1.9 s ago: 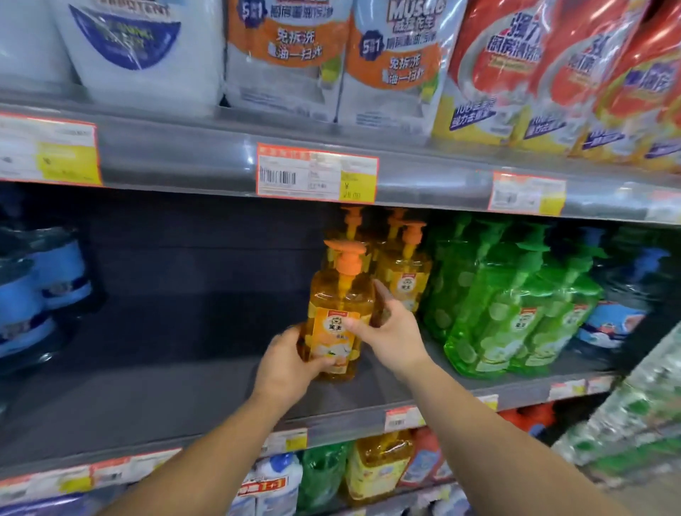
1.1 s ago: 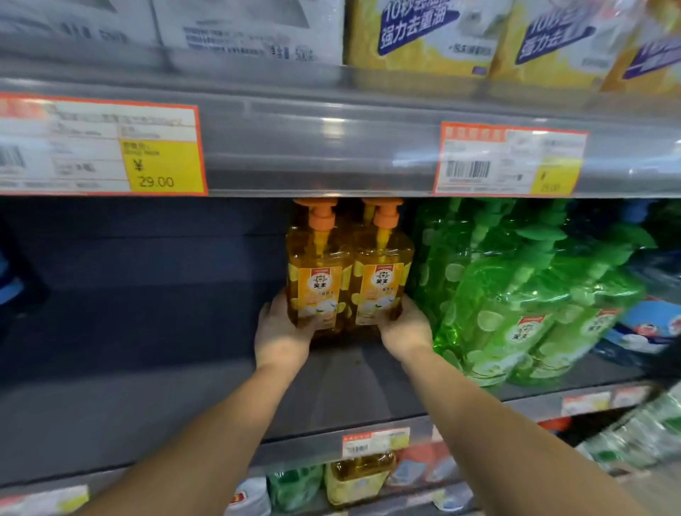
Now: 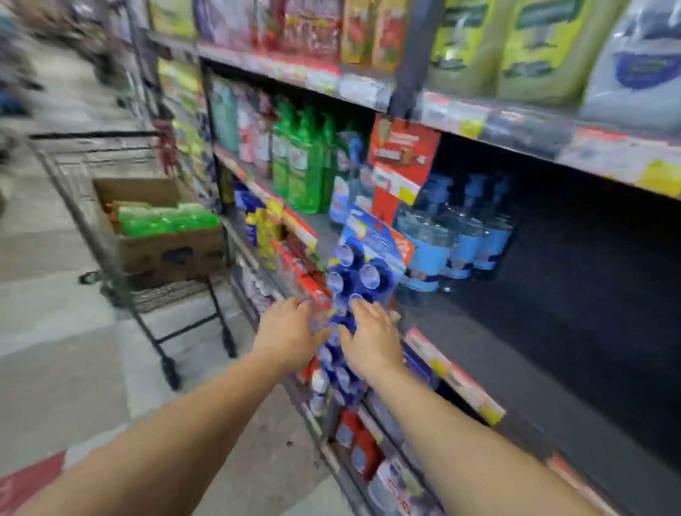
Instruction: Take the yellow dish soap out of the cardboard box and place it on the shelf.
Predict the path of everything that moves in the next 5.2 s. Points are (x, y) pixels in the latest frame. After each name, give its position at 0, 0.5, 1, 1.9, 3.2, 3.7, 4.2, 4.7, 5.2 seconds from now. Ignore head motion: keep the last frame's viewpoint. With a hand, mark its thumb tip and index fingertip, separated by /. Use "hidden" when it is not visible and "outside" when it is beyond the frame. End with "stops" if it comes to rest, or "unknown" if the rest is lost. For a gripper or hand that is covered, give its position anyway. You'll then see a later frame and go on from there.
yellow dish soap pump bottle: hidden (121, 201) (121, 201) (126, 192) (148, 193) (155, 156) (161, 171) (258, 271) (489, 336)
left hand: (330, 330)/(311, 312) (10, 272)/outside (46, 207)/(21, 192) (117, 187)/(115, 179) (126, 195)/(134, 190) (133, 169)/(144, 157) (130, 207)/(165, 175) (230, 298)/(273, 272) (439, 362)/(498, 333)
right hand: (339, 323)/(355, 295) (25, 270)/(51, 249) (71, 201)/(86, 194) (136, 188)/(151, 189) (143, 185)/(166, 191) (155, 146)/(173, 157) (142, 148)/(163, 158) (243, 241)/(262, 249) (482, 317)/(573, 340)

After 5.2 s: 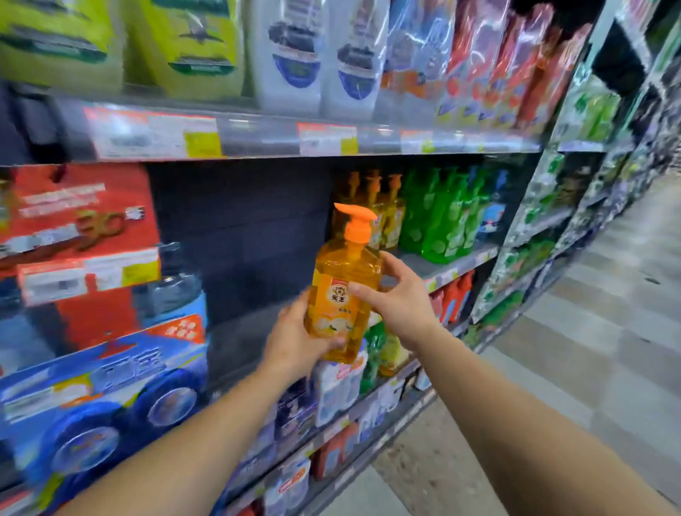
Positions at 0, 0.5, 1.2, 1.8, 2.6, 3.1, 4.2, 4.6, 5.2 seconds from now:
yellow dish soap pump bottle: (343, 295) (391, 241) (407, 227) stops
left hand: (350, 341)/(327, 291) (398, 268)/(378, 248) (408, 250)/(392, 241) (401, 252)/(379, 245) unknown
right hand: (348, 287)/(373, 253) (397, 239)/(397, 222) (413, 242)/(413, 235) (411, 249)/(417, 236) unknown

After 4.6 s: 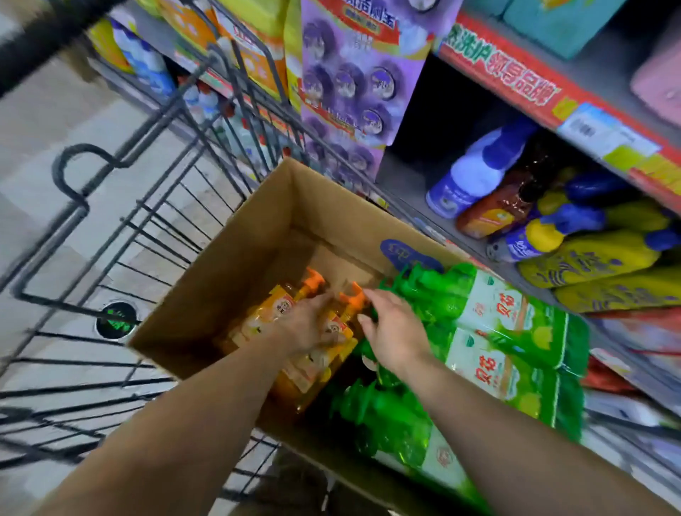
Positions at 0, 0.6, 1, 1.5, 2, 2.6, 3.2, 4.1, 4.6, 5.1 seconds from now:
yellow dish soap pump bottle: (317, 356) (318, 360) (308, 343) (384, 269) outside outside hidden outside outside outside
left hand: (345, 338)/(330, 290) (349, 337)/(324, 298) (332, 322)/(305, 288) (407, 271)/(380, 208) outside unknown
right hand: (359, 314)/(363, 288) (360, 313)/(366, 286) (349, 321)/(366, 287) (355, 337)/(380, 291) outside outside outside outside outside outside

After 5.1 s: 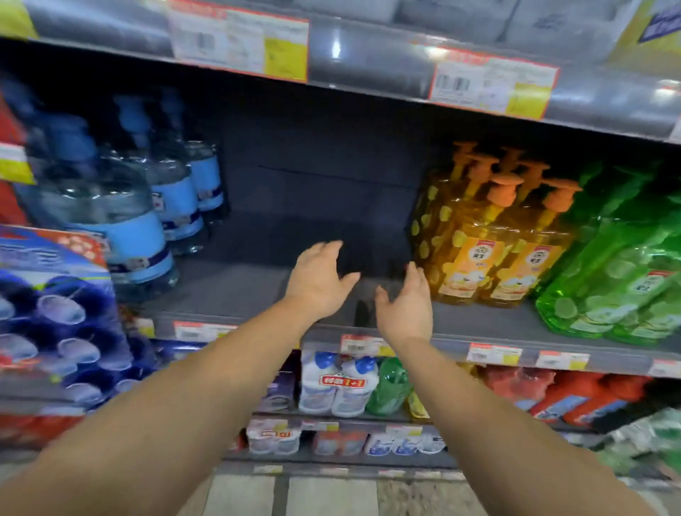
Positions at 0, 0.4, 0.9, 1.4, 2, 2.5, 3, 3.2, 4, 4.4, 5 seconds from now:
left hand: (357, 270)/(336, 237) outside unknown
right hand: (381, 285)/(413, 261) outside unknown

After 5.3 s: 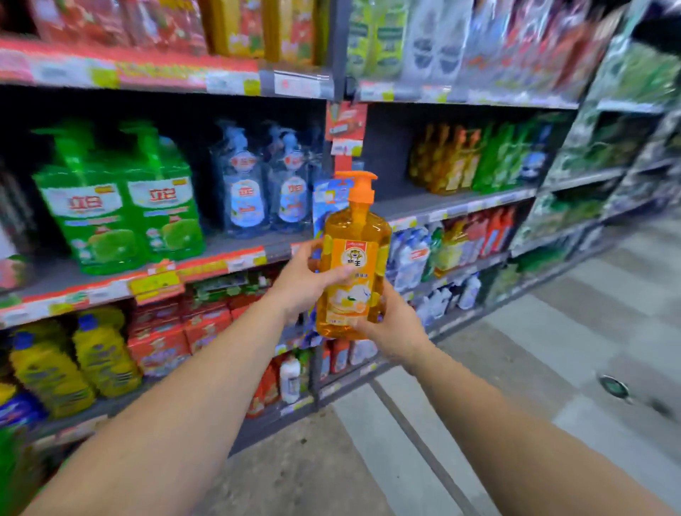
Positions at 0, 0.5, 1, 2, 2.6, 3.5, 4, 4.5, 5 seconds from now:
yellow dish soap pump bottle: (352, 269) (461, 214) (496, 194) (481, 169) stops
left hand: (350, 268)/(333, 244) (462, 212)/(449, 196) (504, 190)/(484, 180) (484, 178)/(469, 167) (461, 187)/(444, 184) (326, 471)/outside outside outside outside
right hand: (351, 321)/(360, 277) (451, 246)/(461, 224) (490, 218)/(495, 204) (482, 186)/(482, 179) (471, 191)/(467, 185) (334, 461)/(281, 447) outside outside outside

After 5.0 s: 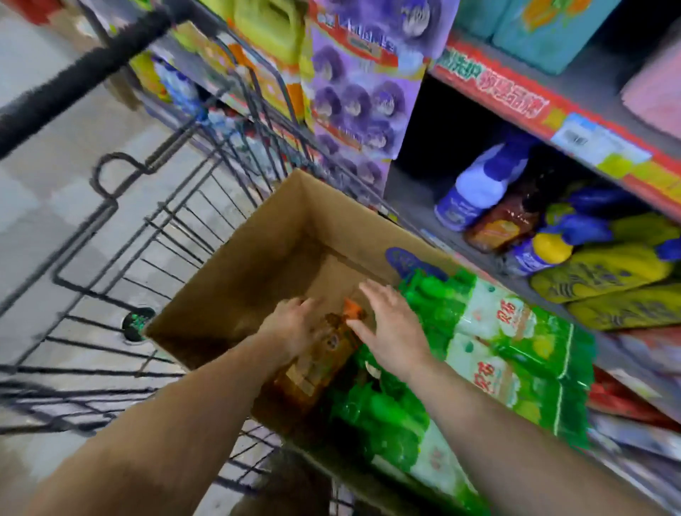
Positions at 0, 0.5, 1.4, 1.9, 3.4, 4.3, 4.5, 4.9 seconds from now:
yellow dish soap pump bottle: (317, 364) (319, 363) (312, 303) (624, 366) hidden hidden hidden hidden
left hand: (329, 327)/(319, 296) (342, 347)/(330, 320) (334, 291)/(312, 240) (627, 350)/(602, 239) unknown
right hand: (347, 318)/(362, 281) (352, 322)/(369, 286) (349, 321)/(379, 280) (511, 410)/(549, 343) unknown

